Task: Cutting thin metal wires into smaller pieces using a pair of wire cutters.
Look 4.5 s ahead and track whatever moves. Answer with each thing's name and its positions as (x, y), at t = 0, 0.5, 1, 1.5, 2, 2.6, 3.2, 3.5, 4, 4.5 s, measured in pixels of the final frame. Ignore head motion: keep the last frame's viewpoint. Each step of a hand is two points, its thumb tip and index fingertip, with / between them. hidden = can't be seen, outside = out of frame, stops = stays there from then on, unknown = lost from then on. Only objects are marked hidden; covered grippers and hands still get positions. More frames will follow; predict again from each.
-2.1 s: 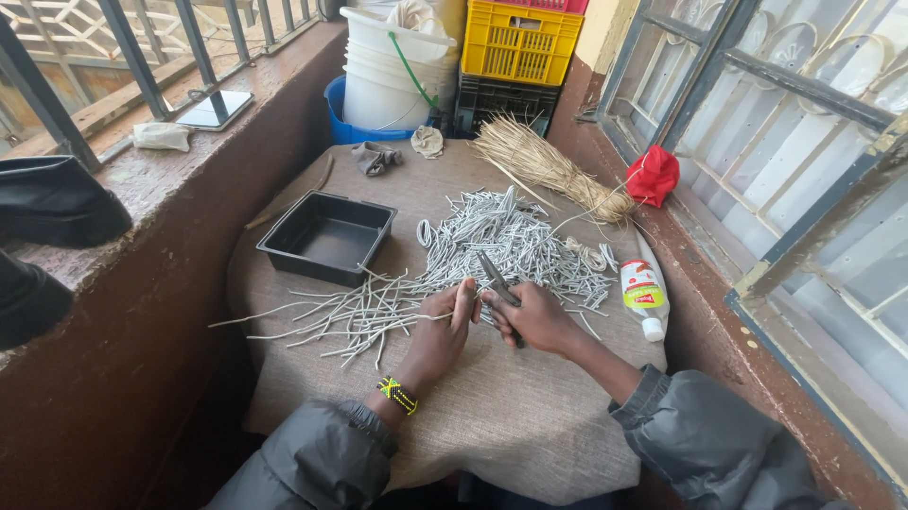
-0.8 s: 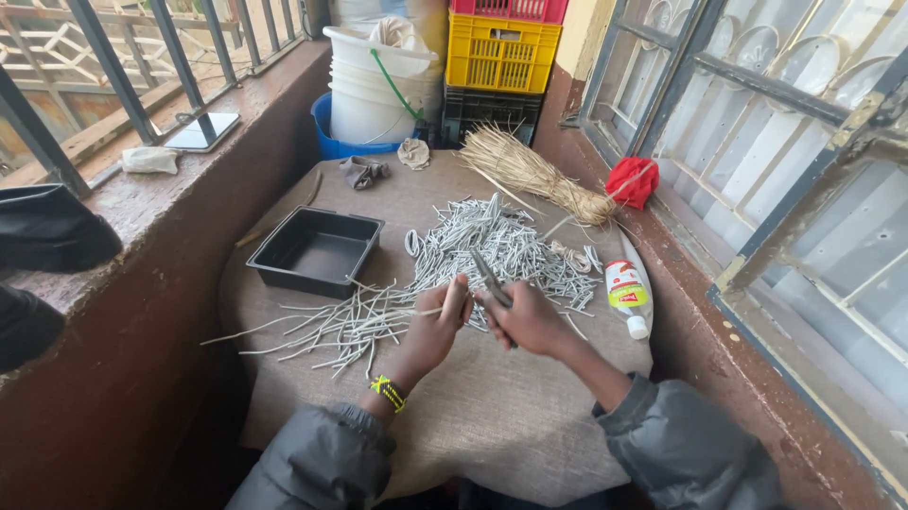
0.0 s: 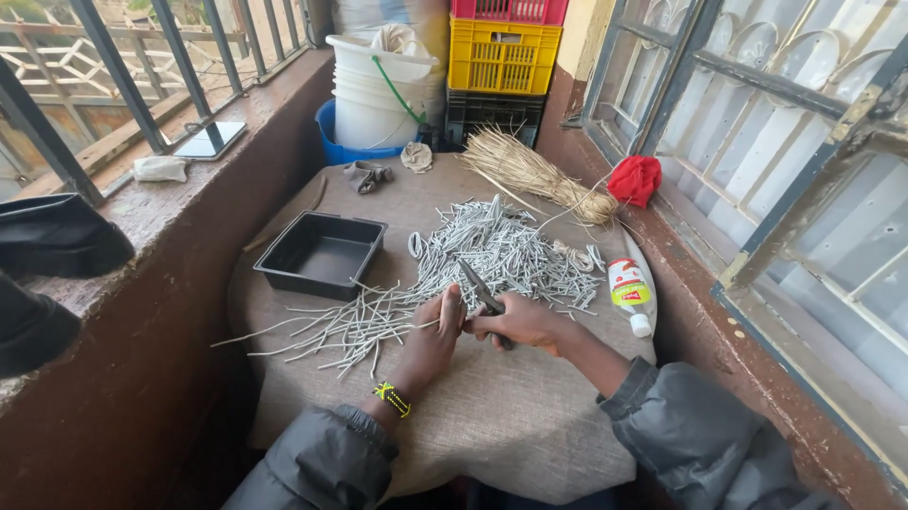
dark metal wire cutters: (484, 293) (480, 297) (480, 292) (485, 290) (480, 293) (473, 287) (478, 287) (475, 288) (503, 290) (527, 299)
long grey wire: (531, 238) (524, 246) (530, 244) (533, 246) (532, 244) (516, 239) (524, 238) (530, 273) hidden hidden
short grey wire piece: hidden hidden hidden hidden hidden hidden hidden (415, 323) (407, 316) (404, 269)
left hand: (454, 281)/(458, 326) (453, 286)/(455, 332) (457, 285)/(453, 330) (461, 284)/(459, 333) (456, 287)/(455, 331) (438, 283)/(448, 327) (442, 286)/(447, 331) (440, 282)/(443, 325) (440, 287)/(438, 318) (402, 288)/(410, 285)
right hand: (461, 322)/(476, 335) (466, 321)/(472, 341) (468, 312)/(476, 340) (465, 311)/(479, 335) (469, 309)/(473, 343) (465, 306)/(465, 336) (464, 305)/(480, 335) (461, 307)/(479, 337) (488, 301)/(466, 306) (512, 308)/(489, 319)

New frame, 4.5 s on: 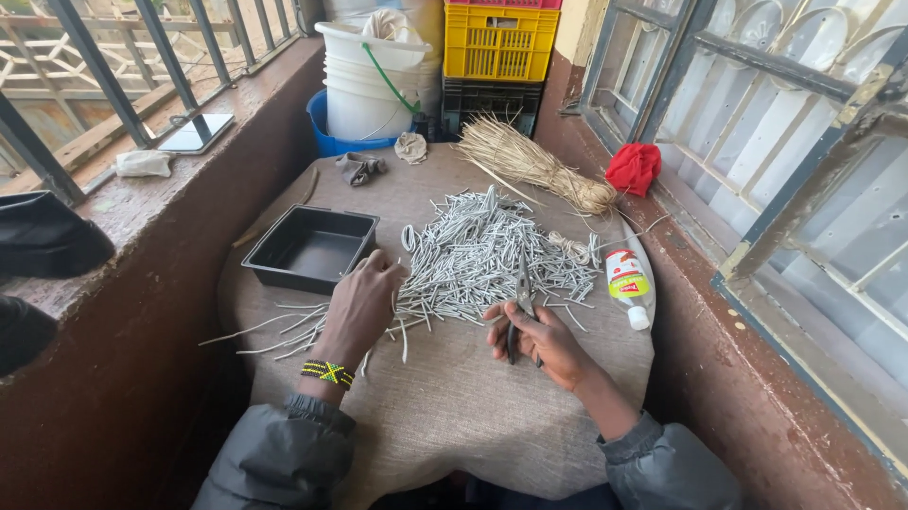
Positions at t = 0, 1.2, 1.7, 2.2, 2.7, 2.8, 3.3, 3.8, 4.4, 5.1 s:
dark metal wire cutters: (524, 295) (513, 306) (513, 307) (514, 297) (511, 297) (509, 299) (509, 284) (484, 279) (490, 289) (480, 293)
long grey wire: hidden hidden (512, 260) (509, 268) (503, 264) (502, 263) (470, 278) (504, 264) (468, 299) (456, 308)
left hand: (395, 284)/(403, 281) (430, 278)/(439, 283) (399, 284)/(414, 283) (399, 285)/(416, 283) (383, 286)/(403, 281) (383, 285)/(403, 280) (413, 297)/(425, 286) (448, 247)/(453, 304) (462, 273)/(460, 320) (456, 284)/(461, 320)
right hand: (508, 304)/(485, 315) (498, 310)/(471, 316) (495, 318)/(499, 339) (503, 311)/(501, 327) (498, 311)/(507, 322) (497, 313)/(508, 321) (493, 289)/(490, 321) (473, 289)/(477, 309) (476, 309)/(488, 323) (456, 310)/(467, 338)

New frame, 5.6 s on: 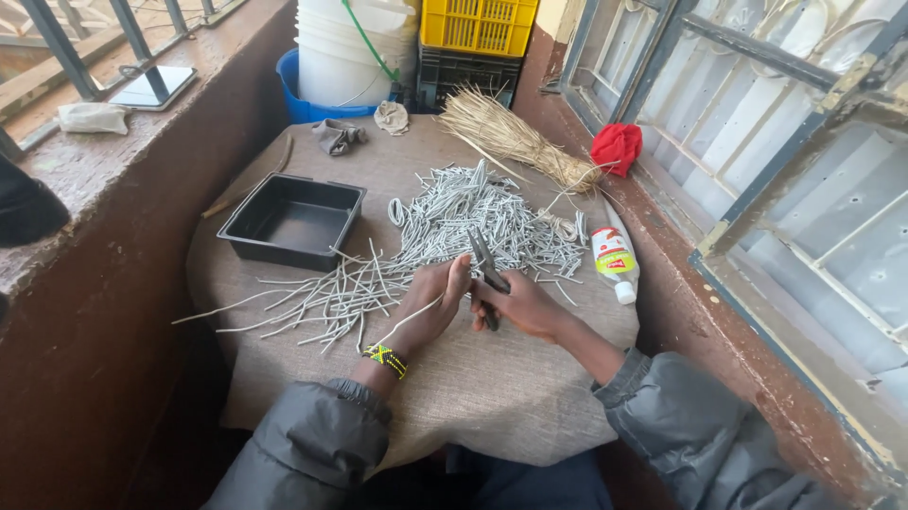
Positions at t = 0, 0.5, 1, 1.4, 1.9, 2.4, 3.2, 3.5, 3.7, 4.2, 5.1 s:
dark metal wire cutters: (487, 268) (488, 269) (483, 265) (476, 260) (480, 262) (477, 258) (476, 258) (480, 266) (484, 267) (494, 263) (537, 279)
long grey wire: (468, 279) (482, 274) (471, 268) (466, 268) (467, 269) (465, 266) (463, 268) (470, 265) (540, 226) hidden hidden
short grey wire piece: hidden hidden hidden hidden hidden hidden hidden hidden (402, 304) (399, 301) (379, 256)
left hand: (467, 258)/(462, 300) (457, 257)/(453, 301) (450, 244)/(451, 291) (450, 247)/(451, 291) (450, 246)/(451, 292) (443, 246)/(446, 290) (441, 249)/(449, 291) (441, 245)/(447, 293) (454, 244)/(457, 300) (441, 245)/(449, 289) (434, 331)/(431, 302)
right hand: (469, 285)/(473, 312) (469, 290)/(480, 318) (463, 274)/(476, 302) (464, 272)/(479, 306) (464, 274)/(485, 307) (461, 266)/(484, 303) (462, 279)/(481, 310) (443, 273)/(461, 307) (465, 286)/(447, 285) (487, 282)/(469, 276) (523, 280)/(493, 286)

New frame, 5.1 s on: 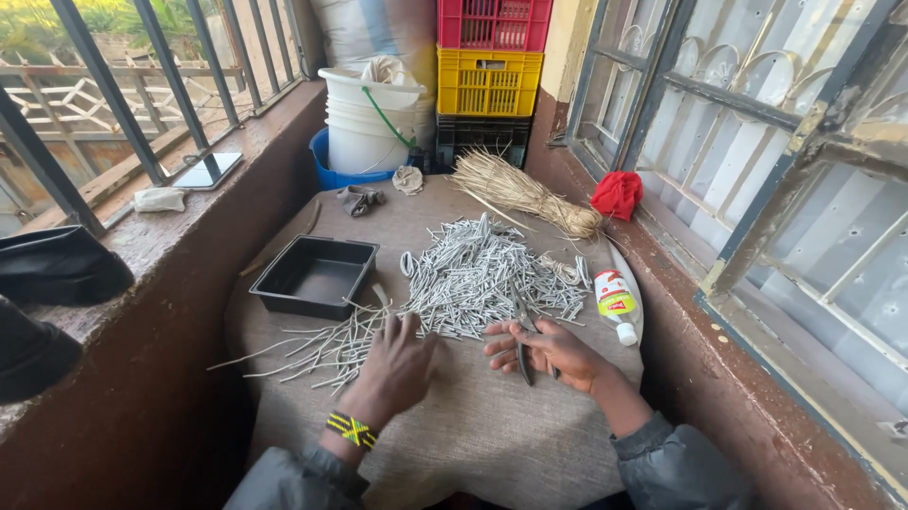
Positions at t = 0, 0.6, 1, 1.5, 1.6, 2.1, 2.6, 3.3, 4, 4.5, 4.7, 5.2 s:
dark metal wire cutters: (525, 322) (529, 320) (525, 323) (521, 324) (517, 323) (495, 297) (490, 314) (494, 310) (484, 298) stops
long grey wire: hidden hidden (495, 287) (457, 282) (463, 285) (474, 295) (486, 309) (480, 321) (468, 306) (468, 308) stops
left hand: (434, 373)/(432, 346) (449, 330)/(450, 306) (490, 290)/(487, 292) (432, 267)/(437, 274) (434, 282)/(441, 285) (440, 316)/(444, 317) (480, 297)/(474, 310) (474, 322)/(469, 344) (448, 304)/(458, 332) (451, 308)/(456, 334) stops
right hand: (510, 323)/(487, 329) (513, 322)/(490, 325) (510, 333)/(507, 346) (507, 349)/(515, 364) (503, 347)/(510, 363) (480, 303)/(473, 309) (477, 328)/(472, 337) (489, 325)/(478, 332) (467, 305)/(471, 335) (471, 309)/(471, 340) (468, 308)/(470, 340) (467, 323)/(480, 351)

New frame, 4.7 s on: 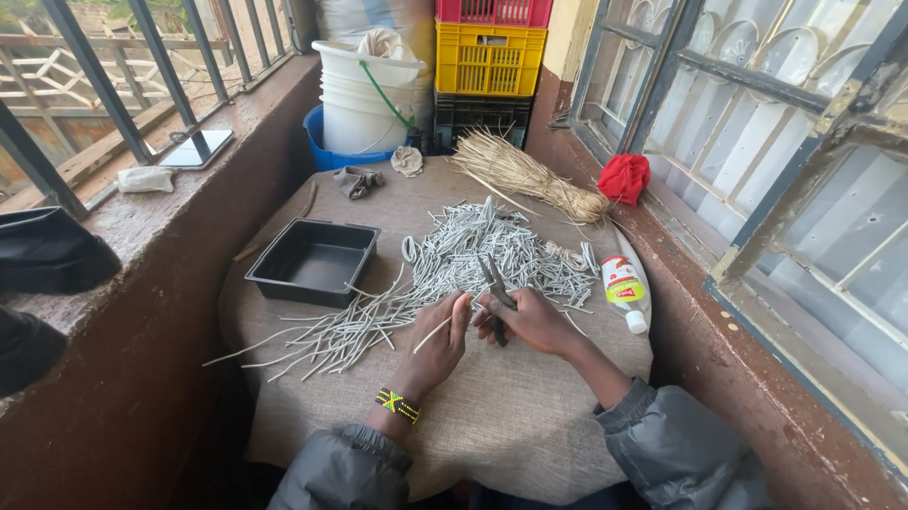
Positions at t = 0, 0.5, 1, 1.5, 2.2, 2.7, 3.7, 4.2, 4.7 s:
dark metal wire cutters: (495, 286) (496, 286) (493, 287) (491, 288) (489, 285) (490, 288) (489, 294) (491, 295) (553, 290)
long grey wire: (478, 297) (483, 302) (480, 300) (481, 304) (476, 303) (476, 306) (478, 307) (587, 367) (587, 367)
short grey wire piece: hidden hidden hidden hidden hidden hidden hidden (418, 324) (388, 311)
left hand: (462, 297)/(466, 322) (462, 301)/(468, 325) (457, 293)/(463, 316) (464, 299)/(466, 321) (455, 293)/(461, 318) (460, 297)/(463, 318) (438, 292)/(450, 322) (440, 292)/(451, 322) (420, 282)/(423, 305)
right hand: (477, 295)/(479, 328) (476, 311)/(490, 341) (473, 307)/(491, 329) (478, 309)/(499, 341) (467, 310)/(486, 341) (477, 311)/(502, 339) (477, 304)/(468, 322) (475, 306)/(469, 336) (537, 286)/(522, 306)

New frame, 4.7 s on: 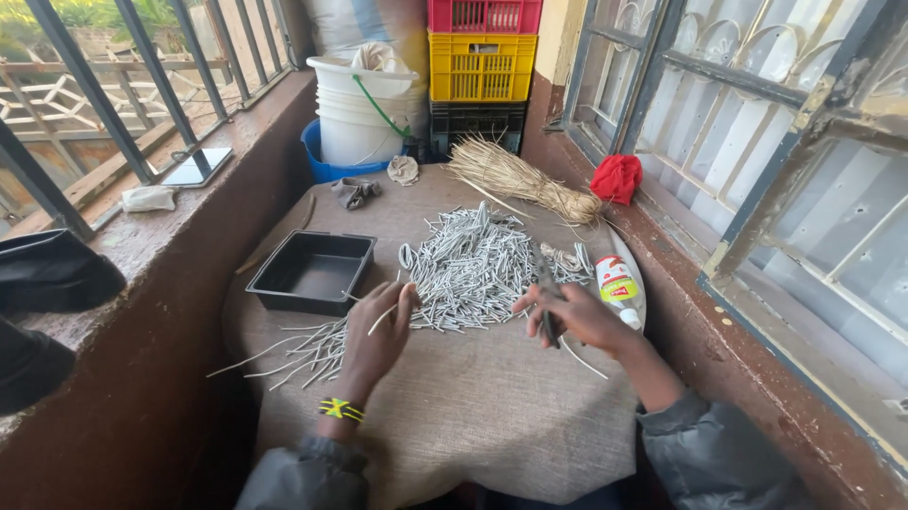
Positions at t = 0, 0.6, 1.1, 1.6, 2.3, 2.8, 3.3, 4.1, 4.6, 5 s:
dark metal wire cutters: (545, 290) (583, 301) (581, 308) (552, 300) (507, 324) (516, 304) (506, 319) (497, 315) (486, 298) (480, 304)
long grey wire: (580, 360) (580, 360) (576, 347) (531, 310) (463, 300) (455, 297) (478, 317) (474, 319) (465, 314) (464, 305)
short grey wire piece: (384, 316) (366, 301) hidden hidden hidden hidden hidden hidden hidden hidden
left hand: (414, 287)/(418, 309) (330, 306)/(355, 296) (469, 319)/(484, 315) (527, 328)/(526, 326) (444, 295)/(459, 296) (439, 294)/(456, 287) (471, 321)/(484, 313) (474, 322)/(486, 313) (457, 305)/(467, 315) (457, 280)/(462, 303)
right hand: (529, 287)/(516, 307) (561, 299)/(555, 321) (565, 352)/(576, 347) (541, 317)/(555, 321) (505, 340)/(505, 323) (515, 322)/(510, 312) (508, 334)/(505, 333) (492, 324)/(485, 340) (474, 316)/(494, 343) (477, 325)/(489, 351)

